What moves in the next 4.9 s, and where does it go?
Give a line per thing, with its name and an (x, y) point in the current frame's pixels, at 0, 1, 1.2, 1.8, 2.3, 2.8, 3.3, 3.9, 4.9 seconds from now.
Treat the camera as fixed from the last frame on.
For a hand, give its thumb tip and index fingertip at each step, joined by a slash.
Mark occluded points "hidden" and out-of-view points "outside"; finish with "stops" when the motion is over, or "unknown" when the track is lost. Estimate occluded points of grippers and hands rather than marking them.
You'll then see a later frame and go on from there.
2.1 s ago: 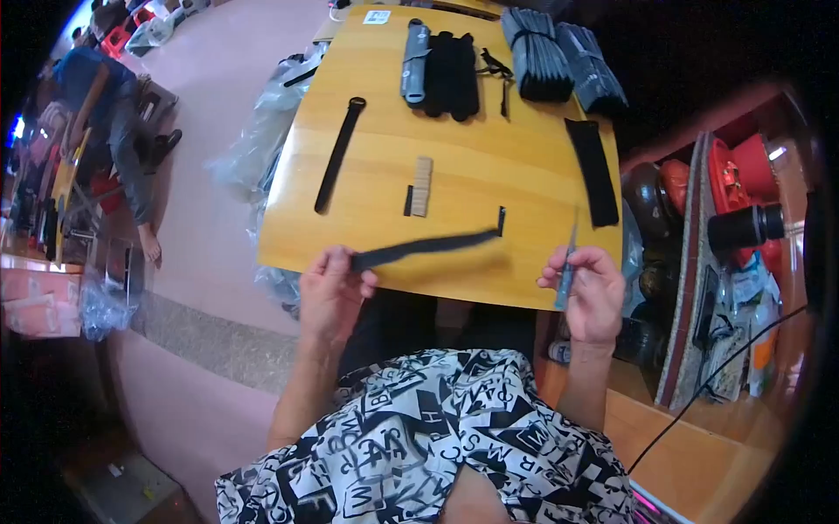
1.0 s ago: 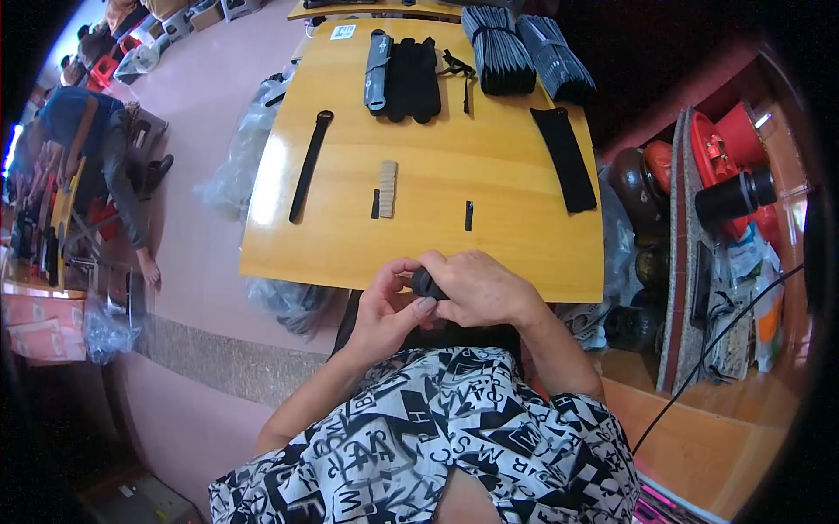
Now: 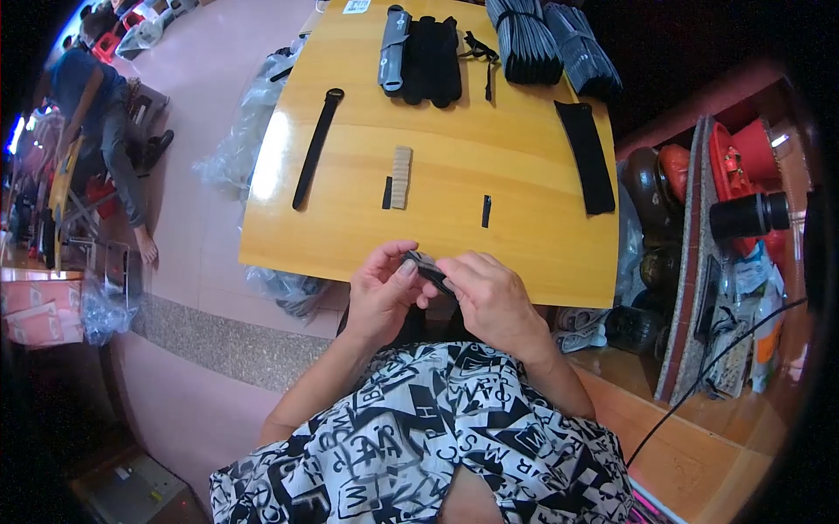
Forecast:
stack of gray hook-and-loop straps: (435, 274) (453, 274) (454, 271) (475, 279) (480, 281) (481, 273) (473, 275) (456, 274) (441, 291)
thin teal-handled pick tool: (427, 265) (428, 271) (429, 271) hidden hidden (445, 288) hidden hidden hidden
left hand: (412, 266)/(415, 245) (404, 275)/(413, 246) (408, 276)/(415, 246) (418, 290)/(425, 258) (421, 296)/(429, 261) (420, 292)/(427, 257) (429, 285)/(423, 249) (424, 278)/(419, 247) (428, 289)/(426, 267)
right hand: (459, 283)/(449, 270) (461, 293)/(444, 264) (461, 294)/(443, 265) (469, 307)/(446, 275) (468, 312)/(444, 282) (462, 306)/(438, 277) (465, 296)/(442, 264) (456, 300)/(433, 267) (458, 292)/(432, 270)

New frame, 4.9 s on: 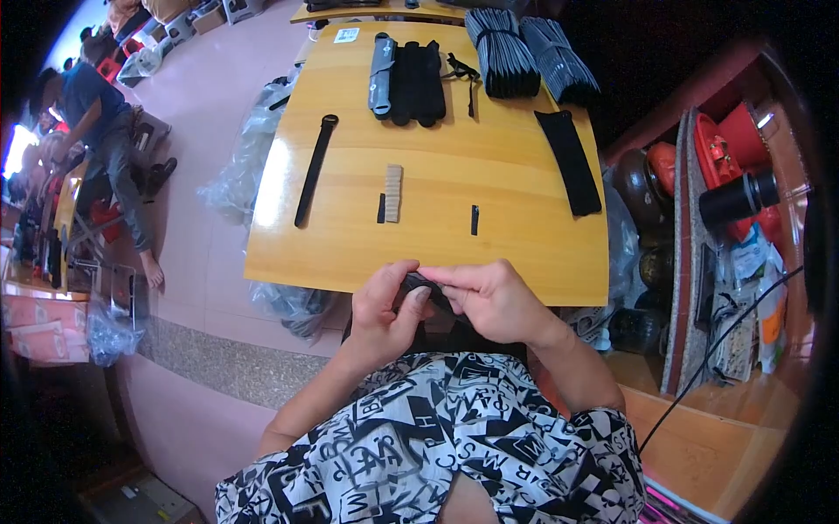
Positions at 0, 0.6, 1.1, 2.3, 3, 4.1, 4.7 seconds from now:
stack of gray hook-and-loop straps: (433, 293) (414, 281) (435, 301) (417, 300) (424, 302) (427, 308) (416, 304)
thin teal-handled pick tool: hidden (446, 286) (440, 289) (440, 302) (442, 301) (453, 305) (449, 299)
left hand: (421, 292)/(418, 271) (421, 291)/(413, 258) (426, 303)/(427, 268) (422, 301)/(413, 277) (430, 306)/(416, 287) (435, 312)/(425, 295) (435, 304)/(420, 271)
right hand: (448, 292)/(422, 273) (453, 311)/(436, 279) (452, 301)/(439, 296) (455, 308)/(419, 286) (455, 308)/(427, 289) (472, 302)/(437, 294) (459, 326)/(438, 298)

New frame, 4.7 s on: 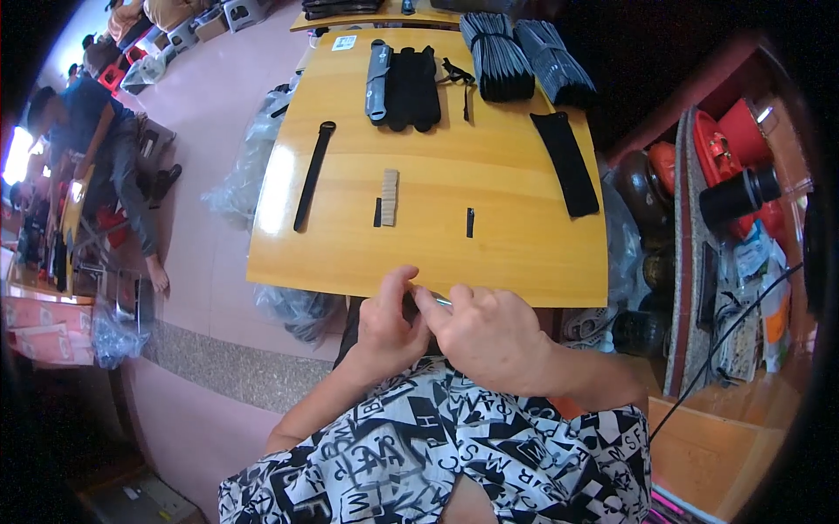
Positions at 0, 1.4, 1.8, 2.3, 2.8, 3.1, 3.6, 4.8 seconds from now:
stack of gray hook-and-loop straps: (410, 305) (429, 289) (427, 286) (420, 285) (437, 311) (414, 305) (409, 311) (410, 281)
thin teal-handled pick tool: (442, 300) hidden (438, 281) hidden hidden hidden hidden (417, 274)
left hand: (429, 305)/(414, 273) (426, 291)/(427, 276) (421, 288)/(422, 273) (434, 293)/(427, 281) (425, 310)/(423, 299) (427, 312)/(423, 298) (409, 311)/(415, 300) (394, 282)/(404, 267)
right hand: (452, 326)/(431, 299) (464, 290)/(423, 271) (447, 292)/(419, 275) (474, 302)/(450, 280) (464, 305)/(416, 297) (464, 320)/(418, 299) (445, 316)/(406, 303) (431, 287)/(417, 271)

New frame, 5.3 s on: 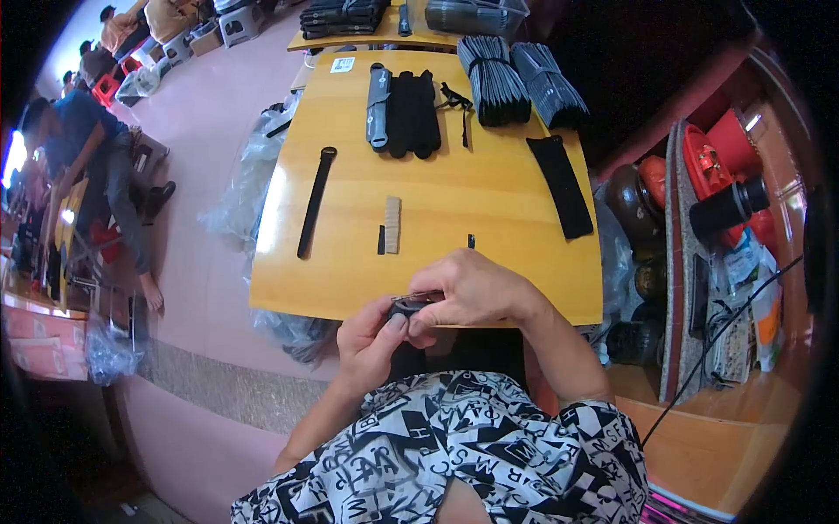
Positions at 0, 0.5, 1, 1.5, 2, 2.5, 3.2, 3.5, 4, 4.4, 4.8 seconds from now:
stack of gray hook-and-loop straps: (409, 309) (380, 279) (310, 307) (413, 311) (416, 301) (416, 302) (423, 307) (425, 315) (439, 307) (439, 308) (452, 311)
thin teal-handled pick tool: (419, 297) (398, 254) (579, 173) (487, 196) hidden hidden hidden hidden (448, 303) (444, 307) (417, 318)
black strap with loop end: hidden hidden (550, 161) (434, 167) stops
flat bundle of black and gray straps: (404, 111) (404, 111) (404, 111) (404, 111) (404, 111) (397, 84) stops
left hand: (402, 318)/(413, 303) (391, 284)/(392, 270) (248, 328)/(254, 325) (347, 307)/(354, 303) (358, 300)/(364, 295) (362, 304)/(367, 296) (359, 308)/(364, 302) (363, 316)/(367, 307) (384, 300)/(400, 291) (397, 322)/(399, 295) (405, 328)/(405, 299)
right hand: (419, 329)/(432, 304) (393, 268)/(399, 263) (595, 130)/(592, 139) (487, 164)/(488, 171) (487, 164)/(502, 161) (396, 125)/(403, 111) outside/(341, 434) outside/(351, 518) (466, 324)/(465, 301) (462, 324)/(454, 282) (451, 339)/(430, 311)

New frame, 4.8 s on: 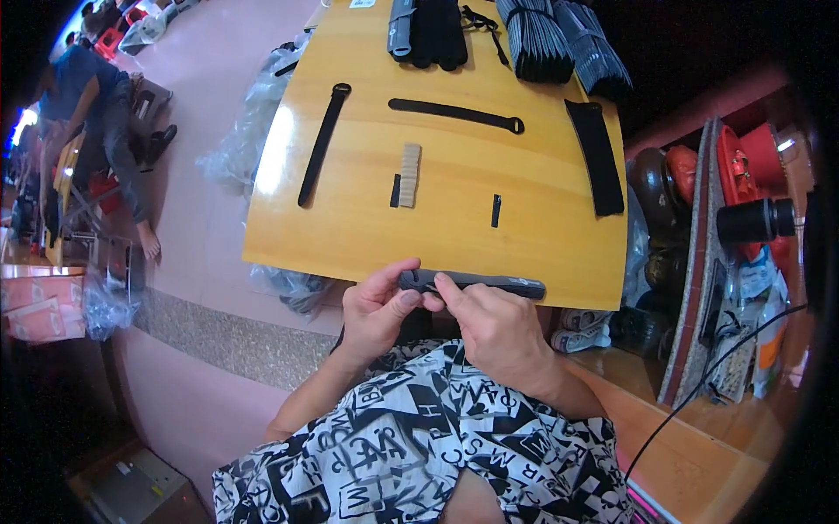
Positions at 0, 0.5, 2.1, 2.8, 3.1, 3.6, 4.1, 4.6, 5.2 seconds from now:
stack of gray hook-and-loop straps: (472, 282) (474, 283) (488, 270) (449, 286) (429, 305) (424, 282) (323, 274) (415, 316) (425, 291)
thin teal-handled pick tool: (433, 287) hidden hidden (470, 278) (520, 254) (597, 213) (655, 179) (498, 102) (469, 177)
black strap with loop end: hidden hidden hidden hidden hidden hidden (654, 130) (438, 79) (455, 86)
left hand: (416, 297)/(419, 262) (417, 296)/(419, 265) (459, 318)/(452, 293) (405, 287)/(422, 276) (422, 312)/(441, 291) (420, 283)/(437, 283) (247, 289)/(268, 283) (334, 292)/(357, 293) (352, 265)/(373, 267)
right hand: (468, 314)/(449, 280) (459, 318)/(444, 283) (480, 325)/(459, 292) (449, 333)/(471, 290) (440, 322)/(463, 302) (440, 294)/(455, 296) (700, 136)/(694, 145) (494, 74)/(494, 80) (492, 131)/(495, 134)

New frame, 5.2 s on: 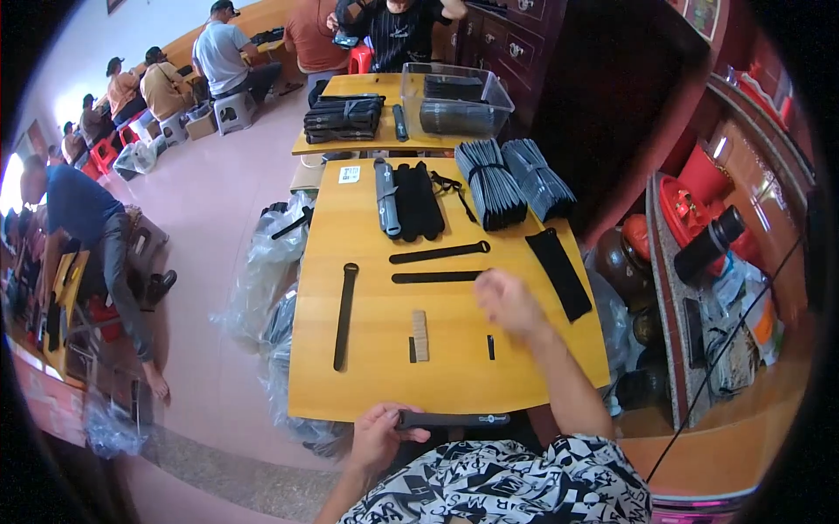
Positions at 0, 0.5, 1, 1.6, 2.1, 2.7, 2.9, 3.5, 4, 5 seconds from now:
stack of gray hook-and-loop straps: (452, 421) (447, 408) (482, 408) (491, 409) (491, 410) (498, 404) (502, 398) (509, 377) (530, 366) (490, 385)
thin teal-handled pick tool: (468, 329) (454, 405) (483, 410) hidden hidden hidden hidden hidden hidden (490, 407)
left hand: (392, 412)/(408, 411) (410, 415)/(420, 405) (448, 423)/(448, 403) (451, 431)/(451, 413) (453, 433)/(451, 414) (468, 435)/(462, 418) (477, 435)/(471, 416) (497, 420)/(490, 406) (521, 413)/(511, 396) (459, 411)/(457, 397)
right hand: (480, 293)/(481, 293) (474, 412)/(475, 405) (499, 413)/(486, 383) (493, 437)/(473, 417) (492, 440)/(472, 418) (500, 444)/(482, 419) (505, 446)/(487, 417) (522, 428)/(504, 403) (536, 417)/(524, 389) (478, 430)/(484, 403)

